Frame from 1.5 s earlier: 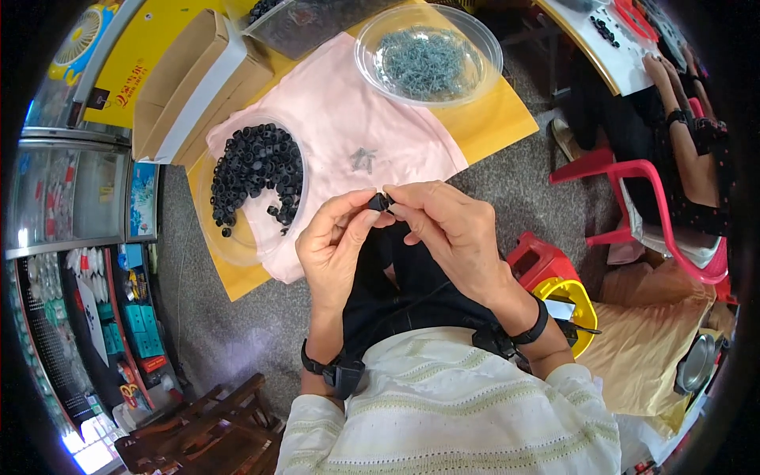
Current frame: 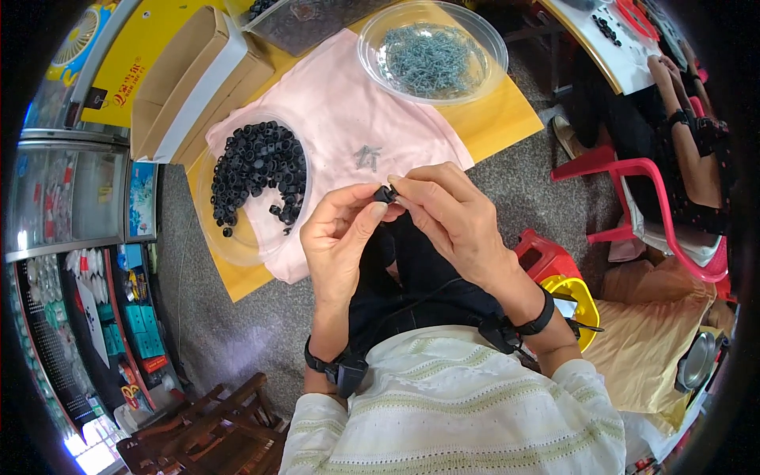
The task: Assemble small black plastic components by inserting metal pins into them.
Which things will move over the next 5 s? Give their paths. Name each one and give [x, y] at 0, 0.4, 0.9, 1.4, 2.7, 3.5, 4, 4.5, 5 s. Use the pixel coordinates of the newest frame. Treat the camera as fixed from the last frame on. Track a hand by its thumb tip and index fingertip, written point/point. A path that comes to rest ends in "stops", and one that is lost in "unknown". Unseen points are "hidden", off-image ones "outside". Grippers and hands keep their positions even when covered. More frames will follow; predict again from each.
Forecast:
small black plastic assembly: [385, 195] [387, 191] [394, 188] [399, 186] [381, 184] hidden hidden hidden hidden
small black plastic insert: hidden hidden hidden hidden hidden hidden [281, 207] [273, 184] [362, 221]
left hand: [379, 206]/[374, 188] [382, 202]/[376, 185] [389, 205]/[382, 192] [396, 201]/[391, 190] [381, 199]/[357, 169] [248, 104]/[250, 101] [272, 208]/[269, 197] [275, 193]/[266, 182] [366, 238]/[356, 215]
right hand: [411, 210]/[404, 182] [403, 213]/[402, 182] [406, 206]/[407, 177] [412, 204]/[412, 177] [397, 200]/[389, 166] [422, 171]/[420, 151] [426, 170]/[423, 151] [428, 169]/[424, 152] [382, 211]/[367, 216]

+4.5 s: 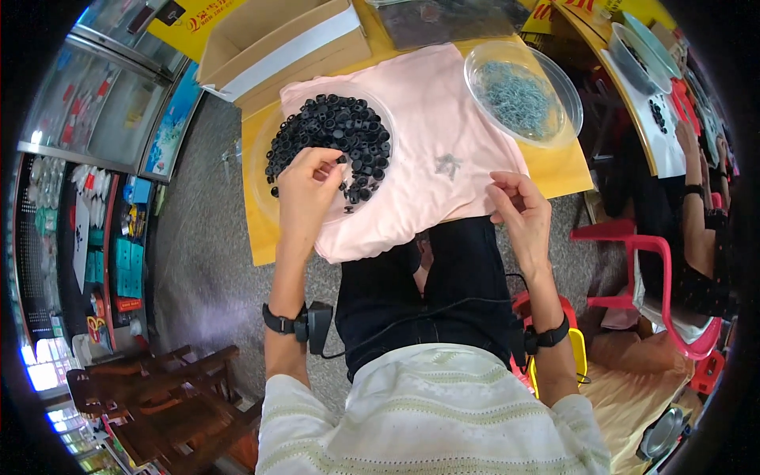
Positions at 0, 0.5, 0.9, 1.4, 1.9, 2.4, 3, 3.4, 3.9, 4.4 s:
small black plastic insert: [342, 159] [439, 220] [467, 228] [486, 191] [487, 188] [489, 189] [486, 200] [488, 207] [488, 186] [486, 188]
small metal pin: hidden hidden hidden hidden [449, 162] [470, 180] [482, 204] hidden hidden hidden
left hand: [341, 169]/[336, 155] [437, 236]/[437, 213] [459, 238]/[469, 216] [442, 161]/[450, 152] [440, 164]/[444, 157] [466, 185]/[465, 170] [465, 212]/[476, 198] [473, 216]/[482, 204] [348, 185]/[345, 170] [336, 193]/[332, 181]
right hand: [493, 193]/[493, 177] [462, 216]/[443, 217] [483, 225]/[469, 223] [490, 199]/[498, 192] [492, 198]/[495, 191] [501, 196]/[486, 188] [499, 206]/[484, 197] [495, 214]/[488, 203] [493, 193]/[488, 182] [489, 194]/[484, 183]

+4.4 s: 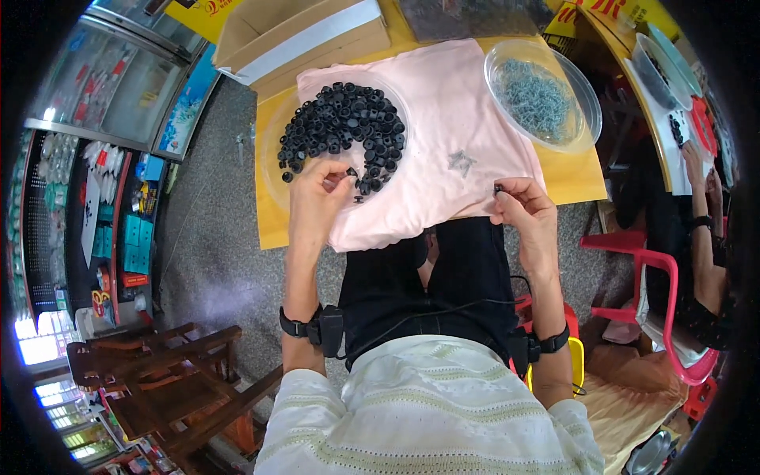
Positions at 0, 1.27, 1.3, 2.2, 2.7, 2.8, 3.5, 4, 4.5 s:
small black plastic insert: [499, 189] [522, 207] [522, 206] [516, 208] [510, 207] stops
round black plastic cap: [351, 173] [499, 208] [500, 208] [485, 203] [478, 202] [477, 203] [489, 200] stops
left hand: [348, 183]/[345, 170] [491, 222]/[493, 195] [492, 223]/[494, 196] [476, 210]/[477, 189] [471, 211]/[469, 186] [470, 213]/[467, 186] [482, 211]/[480, 184] [475, 209]/[472, 182] [480, 211]/[481, 185]
right hand: [501, 195]/[498, 184] [536, 219]/[523, 198] [536, 219]/[522, 198] [528, 219]/[519, 202] [519, 220]/[515, 204] [514, 221]/[513, 206] [516, 216]/[517, 199] [508, 219]/[516, 202] [511, 222]/[521, 203]

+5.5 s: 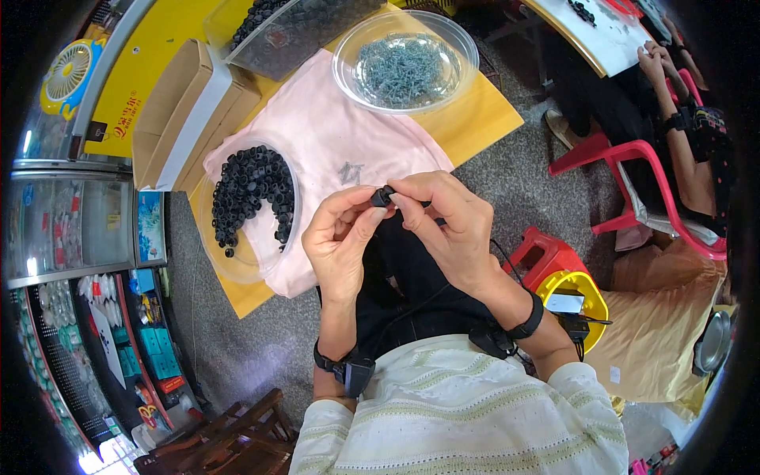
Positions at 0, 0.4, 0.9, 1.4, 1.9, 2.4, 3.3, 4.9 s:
round black plastic cap: [380, 198] [378, 198] [372, 201] [375, 198] [364, 200] [368, 202] [375, 198] [375, 201]
left hand: [378, 213]/[367, 189] [376, 212]/[363, 191] [372, 214]/[359, 193] [374, 214]/[360, 192] [361, 211]/[349, 190] [364, 216]/[351, 193] [369, 214]/[362, 193] [368, 214]/[366, 196]
right hand: [399, 203]/[399, 185] [398, 206]/[398, 184] [403, 201]/[402, 181] [398, 211]/[400, 191] [391, 218]/[393, 195] [390, 216]/[393, 197] [395, 205]/[388, 185] [389, 217]/[386, 190]

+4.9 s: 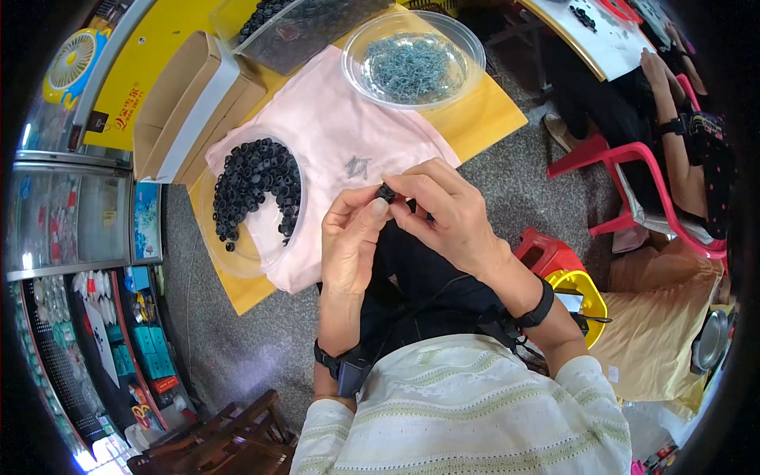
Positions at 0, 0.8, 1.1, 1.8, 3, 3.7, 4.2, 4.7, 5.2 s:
small black plastic insert: [389, 192] [406, 190] [401, 189] [392, 209] [378, 180] [381, 179] [384, 193] [409, 185] [417, 180]
round black plastic cap: [384, 194] [401, 190] [393, 193] [387, 209] [374, 180] [375, 182] [378, 197] [401, 190] [409, 185]
left hand: [377, 206]/[374, 189] [396, 202]/[392, 190] [383, 204]/[381, 196] [382, 226]/[371, 211] [372, 192]/[366, 184] [365, 193]/[366, 181] [374, 212]/[365, 192] [397, 208]/[386, 181] [405, 199]/[398, 175]
right hand: [398, 209]/[397, 182] [411, 208]/[411, 182] [405, 209]/[408, 183] [404, 226]/[399, 200] [385, 195]/[382, 174] [392, 197]/[392, 172] [405, 205]/[396, 186] [422, 196]/[412, 175] [431, 198]/[426, 169]

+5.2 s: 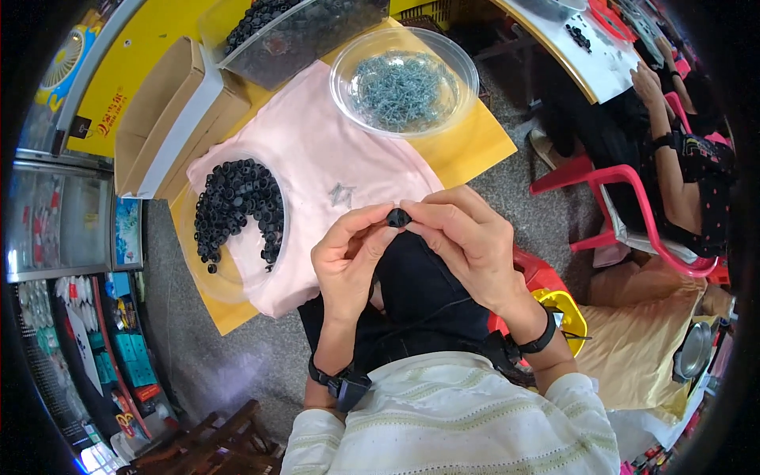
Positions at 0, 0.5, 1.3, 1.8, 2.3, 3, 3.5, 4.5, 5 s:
small black plastic insert: [404, 216] [423, 198] [445, 192] [418, 212] [420, 212] [442, 205] [416, 219] [414, 219] [412, 215]
round black plastic cap: [395, 218] [397, 210] [414, 216] [408, 213] [413, 216] [420, 219] [392, 225] [407, 220] [406, 216]
left hand: [390, 233]/[384, 208] [393, 224]/[388, 200] [410, 228]/[404, 205] [403, 225]/[398, 201] unknown
right hand: [418, 234]/[414, 207] [434, 207]/[422, 196] [463, 194]/[442, 186] [433, 224]/[423, 201] [435, 218]/[424, 199] [457, 207]/[438, 196] [430, 233]/[425, 211] [428, 238]/[426, 211] [421, 238]/[421, 203]

